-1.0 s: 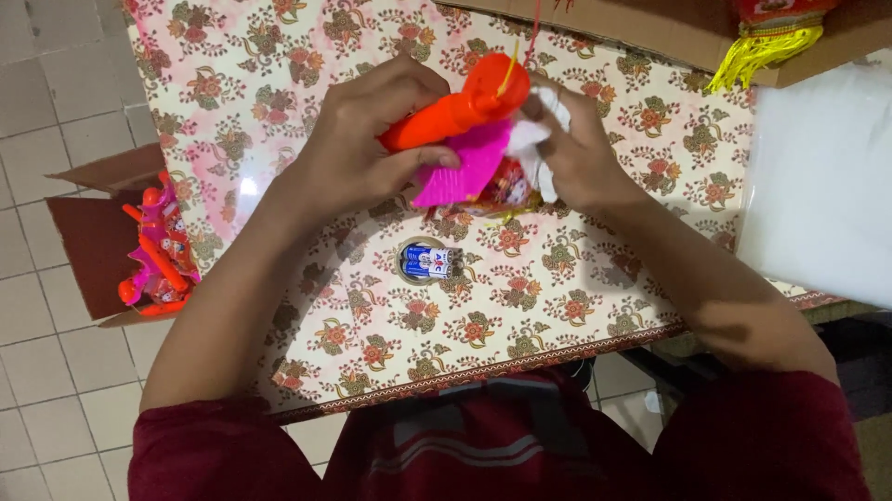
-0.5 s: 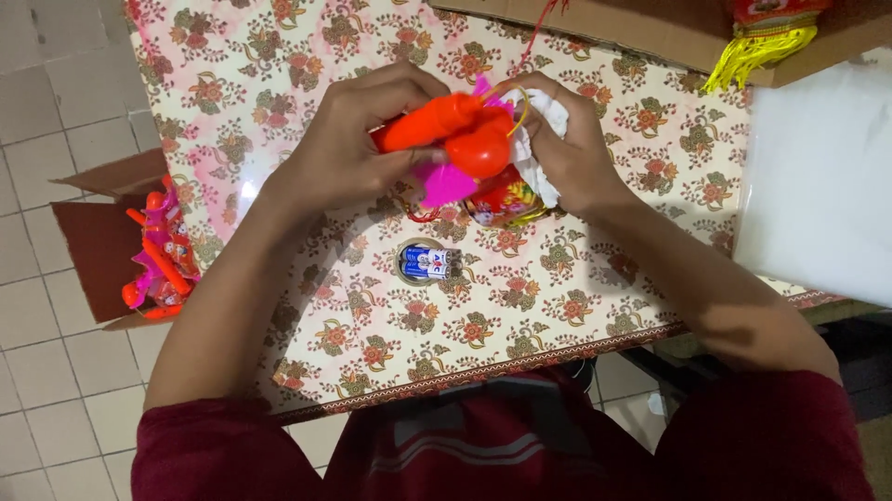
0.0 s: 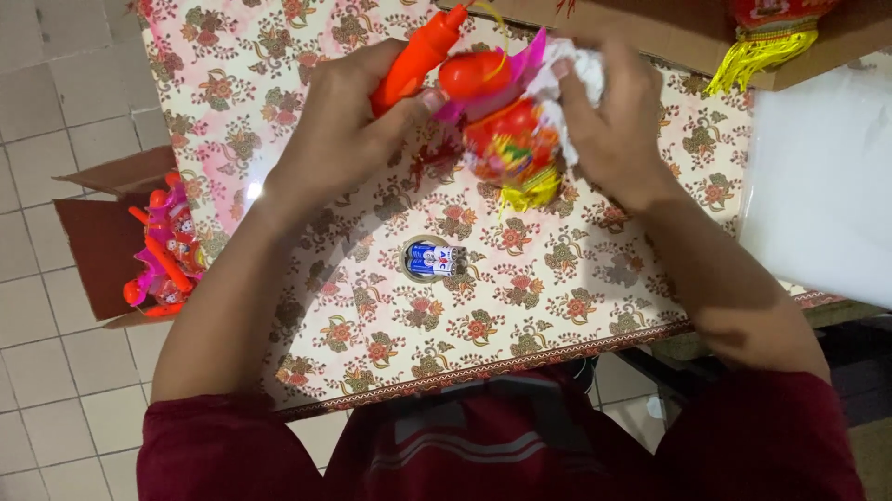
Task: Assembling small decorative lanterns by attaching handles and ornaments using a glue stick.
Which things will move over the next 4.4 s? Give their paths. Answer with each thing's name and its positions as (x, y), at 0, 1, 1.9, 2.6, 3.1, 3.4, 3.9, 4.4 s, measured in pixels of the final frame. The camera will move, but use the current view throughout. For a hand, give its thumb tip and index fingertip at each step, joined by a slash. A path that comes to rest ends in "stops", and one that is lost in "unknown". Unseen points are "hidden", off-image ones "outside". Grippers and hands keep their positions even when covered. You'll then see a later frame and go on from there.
red toy lantern with orange handle, pink top and yellow tassel: (495, 122) (511, 145) (497, 107) (503, 138) (508, 144) (490, 122) (359, 175) (76, 354)
white wiping cloth: (571, 90) (551, 141) (507, 175) (600, 83) (617, 105) stops
left hand: (438, 96)/(416, 104) (492, 176)/(512, 94) (415, 86)/(455, 67) (413, 87)/(455, 90) (472, 129)/(461, 143) (500, 166)/(456, 63) (347, 222)/(266, 124) (32, 381)/(1, 363)
right hand: (562, 58)/(558, 35) (535, 141)/(548, 134) (515, 182)/(527, 170) (650, 57)/(637, 50) (515, 161)/(542, 134) (504, 165)/(529, 116) (439, 196)/(450, 122) (134, 313)/(175, 301)

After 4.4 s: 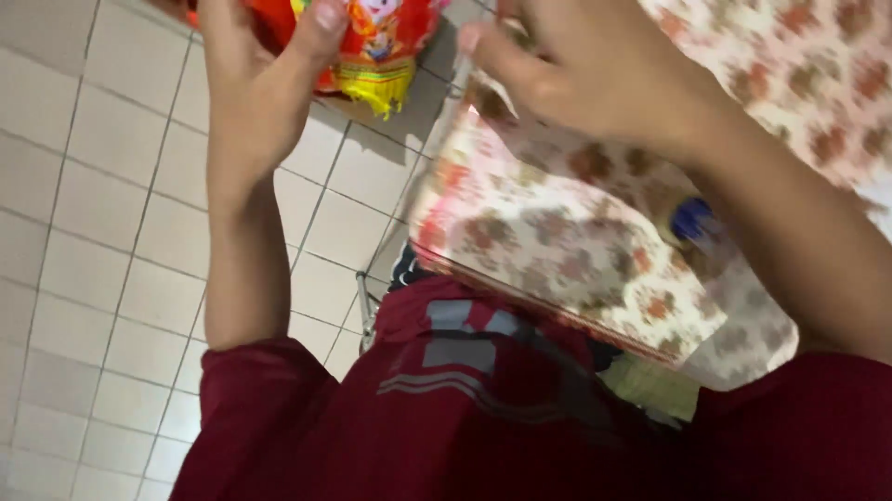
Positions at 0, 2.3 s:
right hand: (438, 39)/(516, 68) outside

